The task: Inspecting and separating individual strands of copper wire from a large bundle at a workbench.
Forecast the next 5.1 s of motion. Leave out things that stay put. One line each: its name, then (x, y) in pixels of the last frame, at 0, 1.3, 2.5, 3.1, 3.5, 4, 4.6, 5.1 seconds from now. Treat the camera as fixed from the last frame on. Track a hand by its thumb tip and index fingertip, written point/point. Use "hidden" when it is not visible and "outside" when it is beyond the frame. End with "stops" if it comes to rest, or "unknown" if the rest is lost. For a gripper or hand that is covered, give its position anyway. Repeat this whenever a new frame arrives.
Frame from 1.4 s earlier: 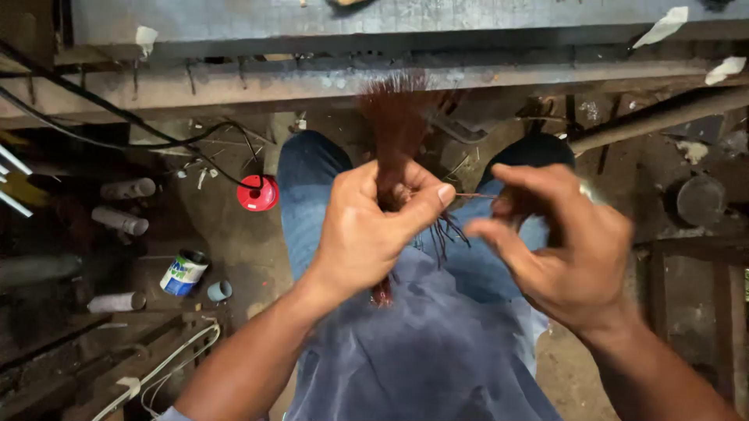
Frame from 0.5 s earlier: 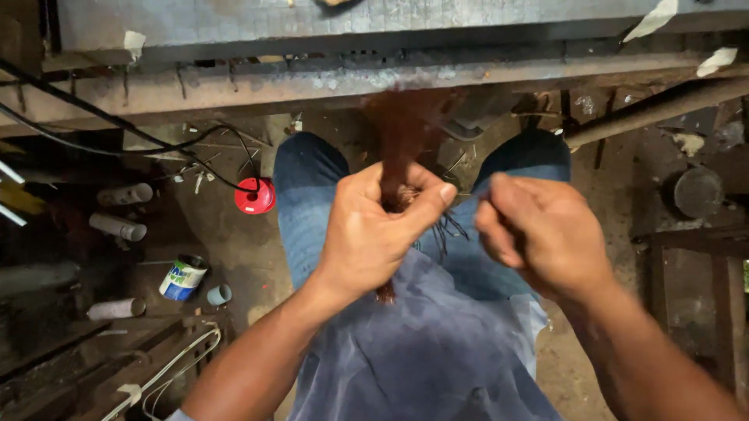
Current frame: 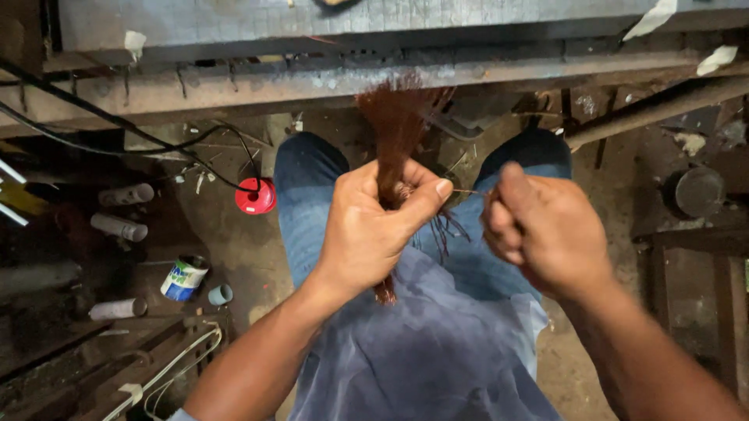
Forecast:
bundle of copper wire strands: (392, 173) (411, 187) (432, 188) (419, 177) (419, 179) (416, 181) stops
left hand: (440, 191)/(432, 203) (457, 236)/(451, 203) (458, 209)/(469, 175) (437, 197)/(442, 155) (445, 200)/(452, 162) (442, 197)/(452, 155) (439, 200)/(448, 147) (437, 200)/(446, 149)
right hand: (516, 167)/(505, 224) (506, 176)/(513, 219) (480, 175)/(484, 173) (477, 178)/(488, 159) (487, 175)/(491, 151) (477, 172)/(484, 162) (480, 177)/(485, 171) (493, 161)/(495, 147)

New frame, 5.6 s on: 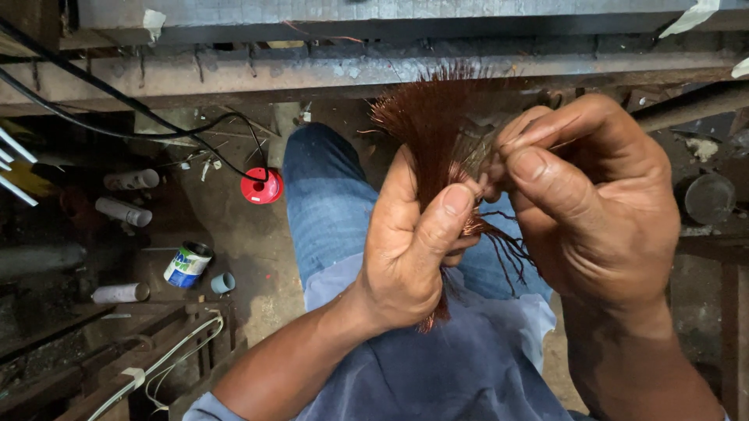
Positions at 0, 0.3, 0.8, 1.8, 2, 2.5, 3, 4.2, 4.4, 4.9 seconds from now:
bundle of copper wire strands: (434, 179) (432, 178) (427, 176) (440, 182) (440, 180) (432, 180) (432, 180) (424, 174) stops
left hand: (458, 196)/(467, 152) (457, 195)/(466, 159) (454, 192)/(465, 152) (472, 205)/(478, 159) (470, 207)/(473, 146) (462, 198)/(470, 157) (462, 196)/(470, 160) (452, 190)/(461, 153) (446, 185)/(450, 152) (454, 193)/(463, 156)
right hand: (524, 165)/(534, 145) (520, 165)/(530, 150) (533, 175)/(540, 156) (503, 177)/(509, 164) (502, 178)/(512, 170) (506, 191)/(515, 173) (506, 173)/(504, 153) (504, 193)/(512, 174) (508, 188)/(517, 169) (496, 170)/(498, 154)

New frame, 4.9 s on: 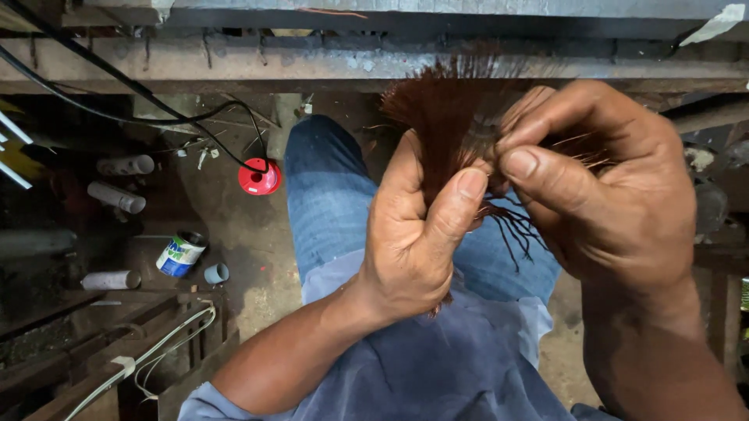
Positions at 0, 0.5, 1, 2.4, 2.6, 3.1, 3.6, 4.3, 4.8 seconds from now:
bundle of copper wire strands: (440, 164) (455, 163) (451, 162) (427, 160) (425, 161) (422, 157) (420, 150) (440, 150) (449, 165)
left hand: (473, 185)/(482, 148) (484, 185)/(475, 161) (480, 182)/(478, 152) (481, 180)/(480, 163) (478, 177)/(485, 148) (462, 167)/(458, 156) (463, 158)/(466, 157) (479, 165)/(474, 174) (484, 189)/(488, 174)
right hand: (518, 163)/(522, 146) (511, 156)/(522, 143) (515, 152)/(521, 138) (509, 168)/(533, 149) (513, 169)/(534, 150) (511, 168)/(538, 151) (546, 166)/(565, 112) (500, 142)/(500, 152) (528, 162)/(545, 220)

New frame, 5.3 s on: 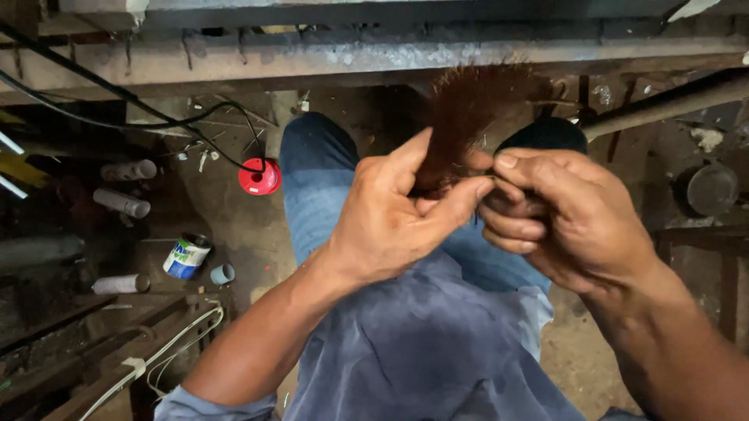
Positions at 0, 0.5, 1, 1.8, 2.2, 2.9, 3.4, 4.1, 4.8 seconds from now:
bundle of copper wire strands: (440, 164) (429, 163) (440, 174) (430, 180) (422, 174) (420, 170) (422, 168) (433, 167) (467, 181)
left hand: (479, 193)/(481, 166) (473, 193)/(476, 173) (477, 206)/(476, 197) (476, 207)/(473, 208) (473, 200)/(472, 202) (470, 196)/(466, 200) (472, 195)/(467, 196) (450, 188)/(474, 171) (484, 203)/(503, 190)
right hand: (509, 156)/(527, 202) (499, 185)/(494, 200) (512, 181)/(532, 225) (512, 203)/(512, 229) (502, 207)/(494, 222) (511, 197)/(517, 212) (530, 185)/(531, 232) (531, 188)/(523, 216) (507, 184)/(517, 155)

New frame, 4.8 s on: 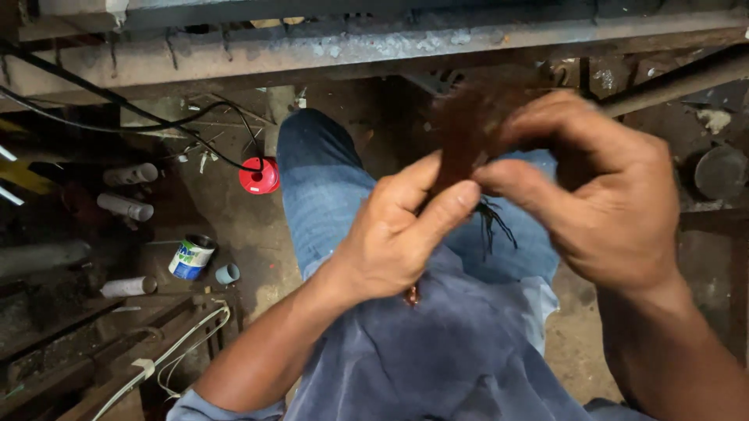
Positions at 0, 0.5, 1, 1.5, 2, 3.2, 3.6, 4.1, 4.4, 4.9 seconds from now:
bundle of copper wire strands: (452, 173) (448, 167) (441, 167) (427, 157) (418, 148) (405, 154) (408, 154) (419, 160) (433, 160) (428, 154)
left hand: (469, 195)/(489, 181) (470, 192)/(493, 167) (464, 187)/(488, 179) (451, 178)/(469, 156) (443, 171)/(461, 154) (432, 172)/(455, 168) (436, 171)/(454, 157) (445, 176)/(454, 142) (451, 178)/(442, 141) (457, 170)/(468, 129)
right hand: (492, 174)/(502, 144) (498, 165)/(504, 149) (506, 162)/(517, 153) (500, 159)/(511, 145) (500, 159)/(519, 140) (489, 176)/(499, 155) (486, 176)/(497, 145) (474, 163)/(485, 139) (473, 161)/(484, 140) (494, 149)/(504, 133)

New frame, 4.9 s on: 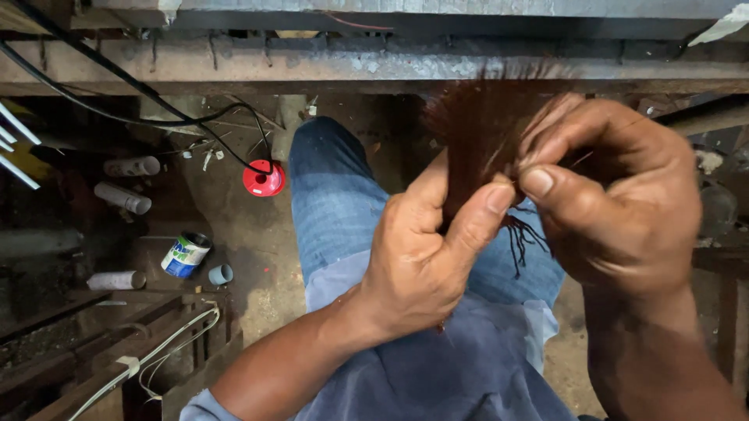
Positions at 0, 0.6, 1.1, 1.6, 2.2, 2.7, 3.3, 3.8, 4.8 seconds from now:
bundle of copper wire strands: (466, 181) (445, 175) (458, 182) (458, 183) (461, 181) (460, 181) (443, 178) (456, 180) (453, 179)
left hand: (497, 200)/(507, 161) (475, 192)/(488, 173) (488, 205)/(504, 191) (491, 211)/(508, 209) (491, 209)/(506, 192) (492, 208)/(507, 185) (480, 200)/(497, 191) (491, 205)/(500, 190) (490, 202)/(505, 203)
right hand: (531, 181)/(544, 168) (561, 150)/(570, 135) (533, 179)/(543, 149) (529, 174)/(542, 166) (555, 169)/(566, 149) (559, 160)/(582, 130) (556, 183)/(572, 162) (574, 148)/(586, 118) (580, 157)/(604, 142)

